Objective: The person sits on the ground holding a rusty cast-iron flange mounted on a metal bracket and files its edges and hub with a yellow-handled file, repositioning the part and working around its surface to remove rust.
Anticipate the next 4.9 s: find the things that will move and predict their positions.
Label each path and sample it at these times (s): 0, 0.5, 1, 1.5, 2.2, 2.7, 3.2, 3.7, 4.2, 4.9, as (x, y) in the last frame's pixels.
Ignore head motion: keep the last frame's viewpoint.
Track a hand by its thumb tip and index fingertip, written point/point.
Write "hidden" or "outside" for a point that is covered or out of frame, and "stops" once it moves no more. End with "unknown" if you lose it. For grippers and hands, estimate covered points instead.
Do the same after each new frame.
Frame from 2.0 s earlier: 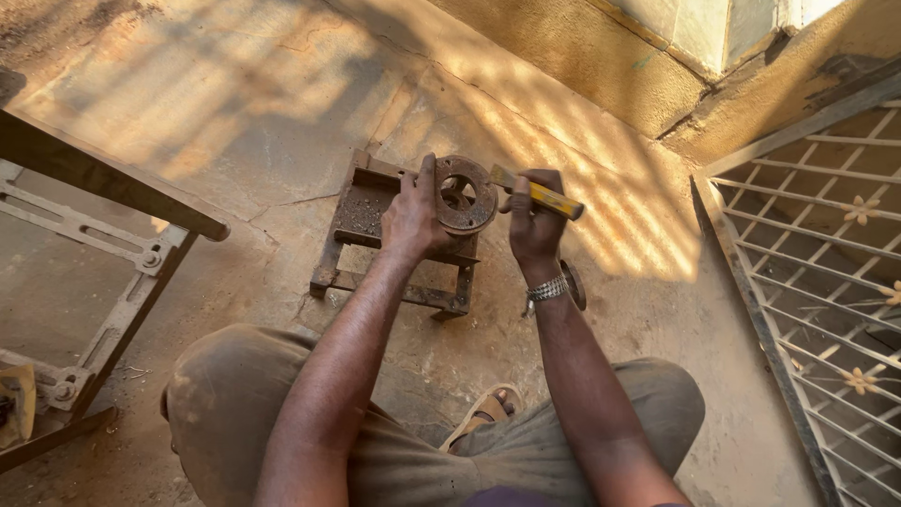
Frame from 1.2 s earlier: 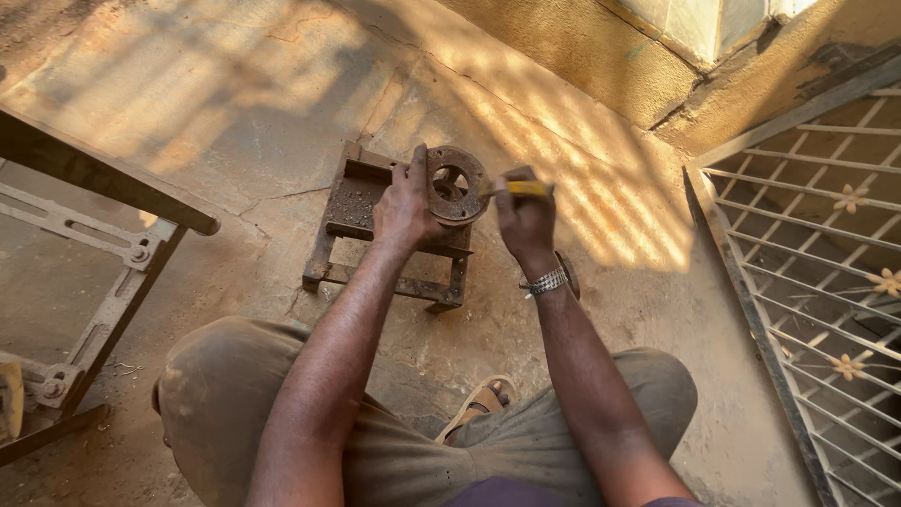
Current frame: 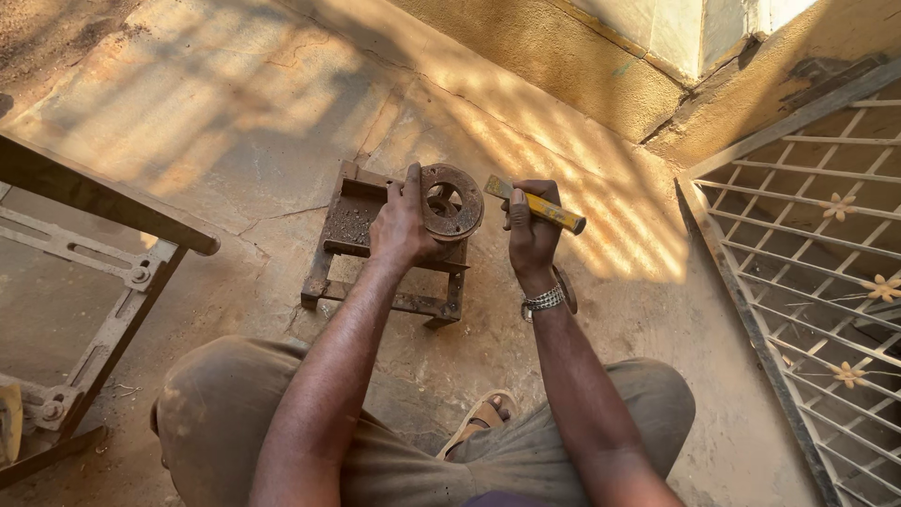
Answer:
yellow-handled flat file: (536, 206) (543, 207) (547, 211) (526, 205) (519, 220) (509, 220) (508, 220) (503, 224) (507, 222) (498, 208)
right hand: (507, 190)/(507, 191) (513, 193)/(512, 194) (515, 193)/(514, 194) (502, 193)/(497, 197) (510, 201)/(504, 215) (500, 201)/(498, 215) (497, 202)/(496, 218) (492, 204)/(492, 221) (495, 203)/(497, 220) (497, 190)/(499, 201)

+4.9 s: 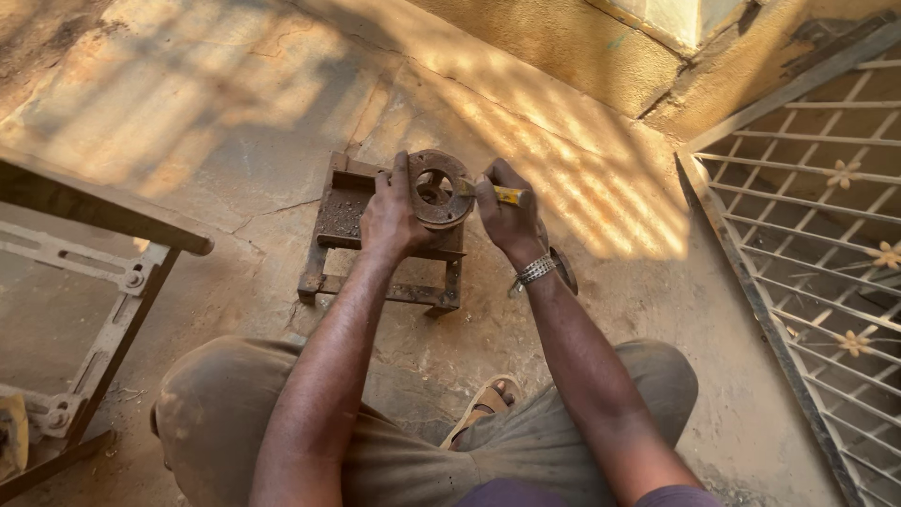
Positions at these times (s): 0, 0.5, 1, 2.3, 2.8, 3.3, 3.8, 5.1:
yellow-handled flat file: (494, 193) (500, 194) (508, 194) (526, 200) (532, 200) (529, 207) (533, 197) (495, 192)
right hand: (492, 174)/(495, 185) (487, 173)/(489, 184) (483, 171)/(485, 180) (502, 177)/(499, 192) (517, 176)/(507, 189) (513, 183)/(508, 199) (519, 174)/(511, 189) (488, 171)/(490, 186)

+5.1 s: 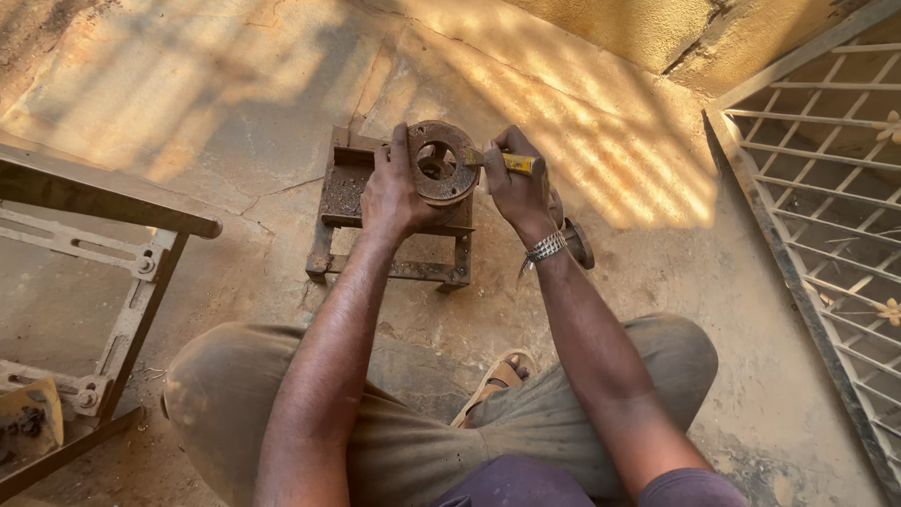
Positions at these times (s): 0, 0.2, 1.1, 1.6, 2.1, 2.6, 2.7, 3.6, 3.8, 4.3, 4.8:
yellow-handled flat file: (504, 162) (526, 157) (489, 155) (505, 154) (512, 159) (510, 160) (528, 157) (509, 166) (504, 168) (523, 299) (515, 321)
left hand: (450, 209)/(393, 119) (451, 208)/(394, 117) (456, 204)/(402, 121) (461, 204)/(402, 121) (457, 205)/(398, 120) (456, 204)/(396, 121) (449, 207)/(393, 120) (451, 210)/(398, 121) (448, 211)/(395, 121) (445, 244)/(460, 183) (433, 241)/(443, 171)
right hand: (497, 139)/(499, 156) (509, 130)/(505, 149) (481, 138)/(487, 157) (498, 133)/(504, 153) (504, 138)/(511, 156) (505, 138)/(509, 158) (511, 137)/(511, 155) (503, 149)/(507, 167) (491, 149)/(496, 162) (506, 328)/(516, 307) (499, 344)/(500, 316)

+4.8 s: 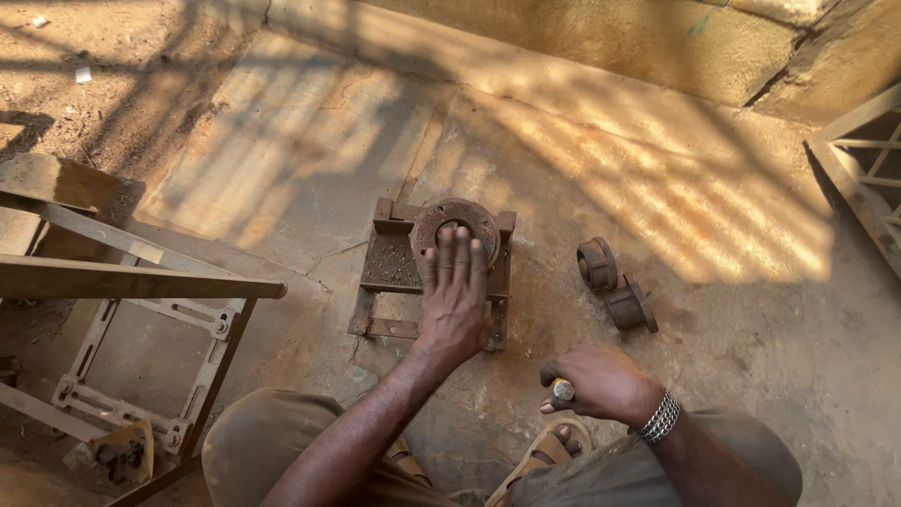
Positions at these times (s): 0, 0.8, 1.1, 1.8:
yellow-handled flat file: (562, 390) (589, 489) outside (520, 431)
left hand: (474, 302)/(481, 235) (482, 494)/(490, 445) outside/(500, 494) (489, 405)/(495, 326)
right hand: (541, 415)/(546, 382) (603, 485)/(568, 464) outside (538, 425)/(524, 417)

